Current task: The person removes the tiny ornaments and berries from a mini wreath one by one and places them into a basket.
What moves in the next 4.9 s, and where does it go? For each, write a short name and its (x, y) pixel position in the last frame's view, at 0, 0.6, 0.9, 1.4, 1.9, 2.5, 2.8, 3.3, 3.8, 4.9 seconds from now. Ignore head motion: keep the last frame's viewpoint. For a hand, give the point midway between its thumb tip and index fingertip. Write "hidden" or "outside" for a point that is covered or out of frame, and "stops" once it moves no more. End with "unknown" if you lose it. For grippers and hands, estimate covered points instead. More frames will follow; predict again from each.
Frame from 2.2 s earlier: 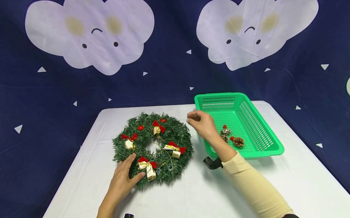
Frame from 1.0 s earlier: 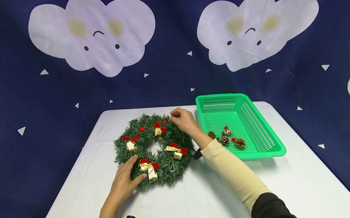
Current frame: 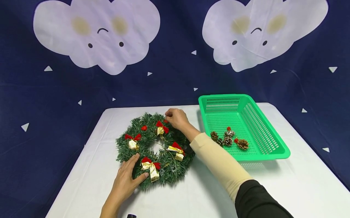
small red berry ornament: (166, 122) (166, 122) (167, 121) (167, 120) (167, 120) (166, 118) (166, 117) (165, 115) (166, 114) (181, 114)
right hand: (165, 116) (164, 118) (164, 119) (165, 120) (166, 121) (165, 120) (164, 118) (164, 115) (166, 114) (181, 114)

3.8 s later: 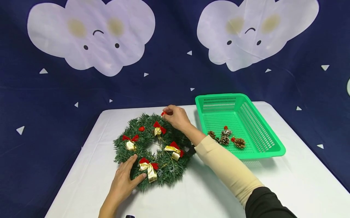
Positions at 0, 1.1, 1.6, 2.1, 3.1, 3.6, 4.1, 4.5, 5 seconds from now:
small red berry ornament: (163, 114) (178, 114) (188, 114) (197, 117) (212, 121) (219, 124) (222, 126) (224, 126) (222, 139)
right hand: (163, 114) (178, 114) (188, 114) (197, 116) (212, 120) (219, 124) (223, 125) stops

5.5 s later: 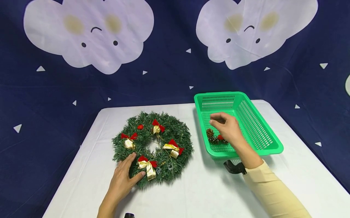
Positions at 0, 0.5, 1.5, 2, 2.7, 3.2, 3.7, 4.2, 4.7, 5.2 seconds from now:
right hand: (210, 119) (198, 117) (168, 113) (158, 115) (149, 118) (143, 117) (142, 120) (139, 124) (140, 126) (140, 127)

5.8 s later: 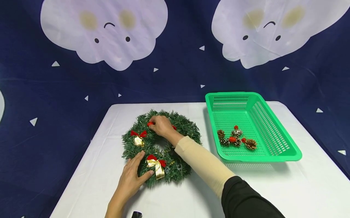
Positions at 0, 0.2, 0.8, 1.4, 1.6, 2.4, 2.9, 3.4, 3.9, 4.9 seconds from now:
small red berry ornament: (150, 124) (149, 122) (154, 118) (161, 115) (165, 114) (189, 112) (198, 115) (207, 120) (217, 124) hidden
right hand: (149, 124) (149, 123) (153, 119) (160, 116) (165, 114) (188, 113) (198, 116) (207, 120) (217, 125) unknown

